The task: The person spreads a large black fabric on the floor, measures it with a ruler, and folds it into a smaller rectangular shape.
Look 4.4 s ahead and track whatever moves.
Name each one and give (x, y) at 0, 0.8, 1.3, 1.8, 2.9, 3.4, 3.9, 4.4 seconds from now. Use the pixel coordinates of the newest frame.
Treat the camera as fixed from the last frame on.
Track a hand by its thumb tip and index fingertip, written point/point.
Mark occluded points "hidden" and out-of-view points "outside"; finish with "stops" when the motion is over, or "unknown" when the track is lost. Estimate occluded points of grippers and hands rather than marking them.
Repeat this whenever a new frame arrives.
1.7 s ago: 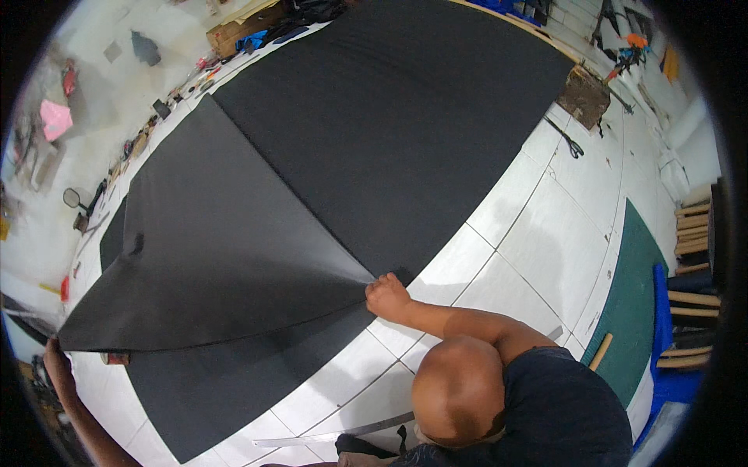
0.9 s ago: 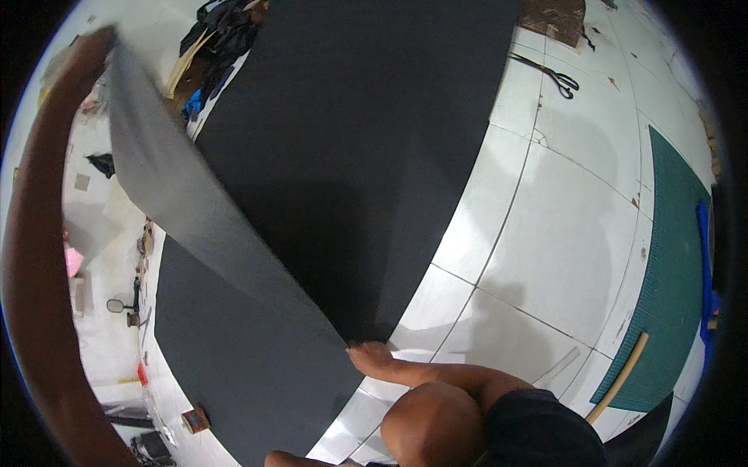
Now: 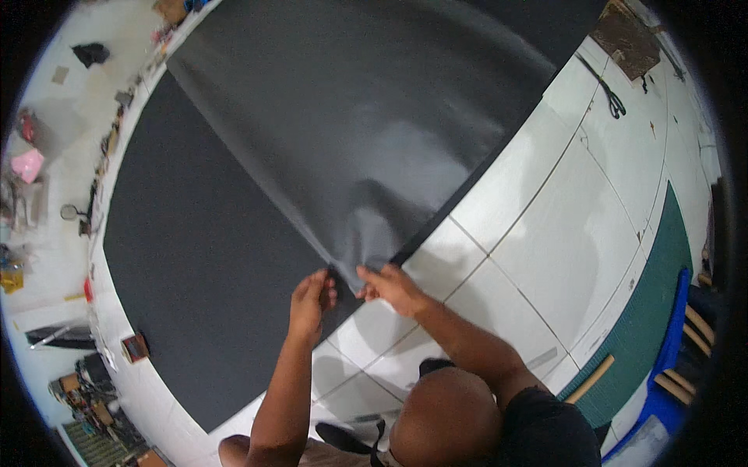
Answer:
large black faux-leather fabric sheet with a glossy side: (368, 105) (383, 66) (396, 53) (398, 62) (381, 40) (372, 35) (361, 23) (386, 24)
left hand: (322, 272)/(330, 274) (326, 269)/(327, 277) (296, 268)/(300, 264) (317, 267)/(317, 277) (291, 262)/(275, 235) (321, 238)/(292, 228) (323, 247)/(295, 240) (311, 254)/(284, 243)
right hand: (364, 268)/(365, 289) (339, 275)/(350, 298) (427, 197)/(427, 212) (452, 175)/(460, 174) (482, 124)/(492, 118) (479, 147)/(495, 119) (490, 161)/(501, 127) (501, 151)/(490, 130)

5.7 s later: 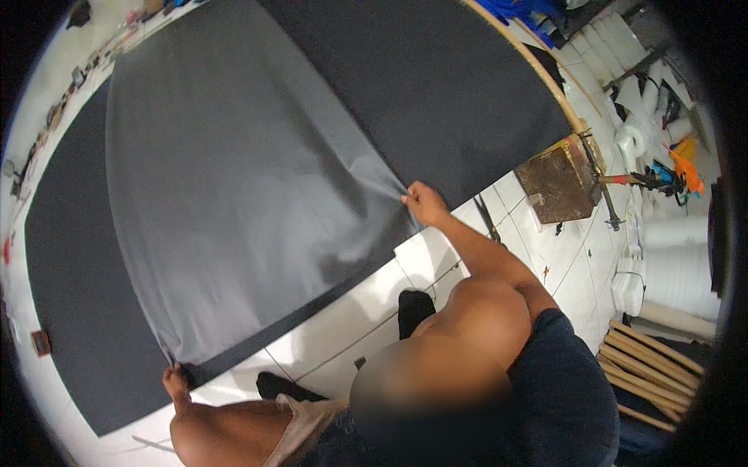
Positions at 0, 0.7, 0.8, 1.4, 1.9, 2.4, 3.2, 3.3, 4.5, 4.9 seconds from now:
large black faux-leather fabric sheet with a glossy side: (292, 140) (328, 107) (323, 113) (340, 102) (302, 81) (286, 77) (259, 98) (260, 102) (227, 151) (203, 151)
left hand: (164, 369)/(166, 376) (165, 319)/(144, 302) (190, 297)/(171, 268) (272, 164)/(249, 147) (276, 167)/(252, 149) (279, 168)/(254, 150) (271, 189)/(252, 173) (271, 189)/(252, 172) (260, 250)/(256, 239) (188, 275)/(190, 268)
right hand: (390, 195)/(399, 193) (497, 150)/(507, 156) (515, 153)/(529, 162) (547, 123)/(549, 132) (446, 75)/(450, 79) (291, 136)/(293, 134) (257, 202)/(252, 191) (260, 204)/(256, 193) (307, 288)/(298, 272) (365, 211)/(370, 189)

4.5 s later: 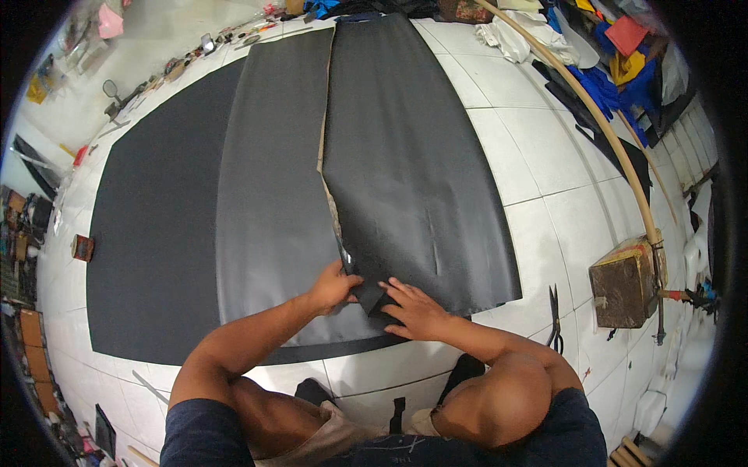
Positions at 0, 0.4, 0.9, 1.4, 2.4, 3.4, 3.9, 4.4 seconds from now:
large black faux-leather fabric sheet with a glossy side: (362, 181) (339, 171) (333, 175) (364, 208) (342, 190) (344, 179) (336, 186) (346, 194)
left hand: (361, 278)/(358, 267) (280, 271)/(282, 266) (269, 296)/(269, 301) (271, 309)/(268, 310) (235, 315)/(220, 312) (236, 324)/(226, 324) (259, 315)/(238, 301) (262, 308)/(244, 292)
right hand: (390, 326)/(388, 309) (462, 276)/(473, 259) (467, 287)/(487, 262) (492, 283)/(496, 290) (500, 283)/(506, 283) (500, 276)/(508, 280) stops

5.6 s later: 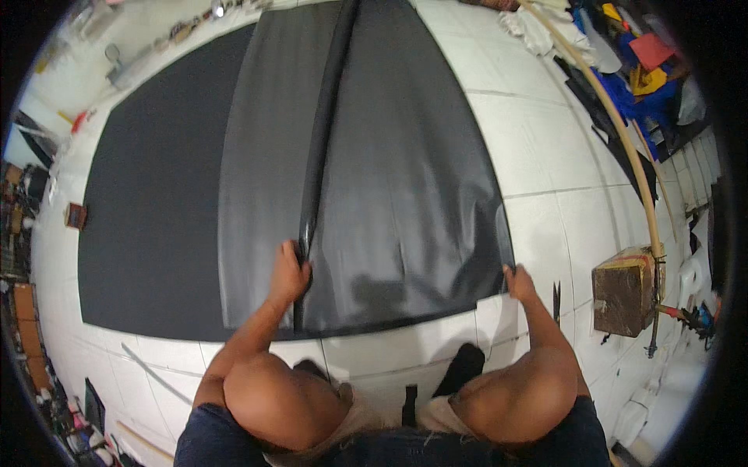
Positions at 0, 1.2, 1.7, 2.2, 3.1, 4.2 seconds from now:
large black faux-leather fabric sheet with a glossy side: (362, 163) (341, 203) (345, 197) (369, 194) (353, 165) (329, 121)
left hand: (312, 262)/(296, 245) (295, 289)/(292, 270) (286, 278)/(287, 260) (289, 285)/(290, 264) (299, 313)/(290, 264) (304, 317)/(297, 275)
right hand: (506, 267)/(517, 273) (511, 265)/(522, 271) (516, 266)/(519, 270) (512, 270)/(519, 276) (509, 261)/(522, 246) (334, 179)/(341, 164)

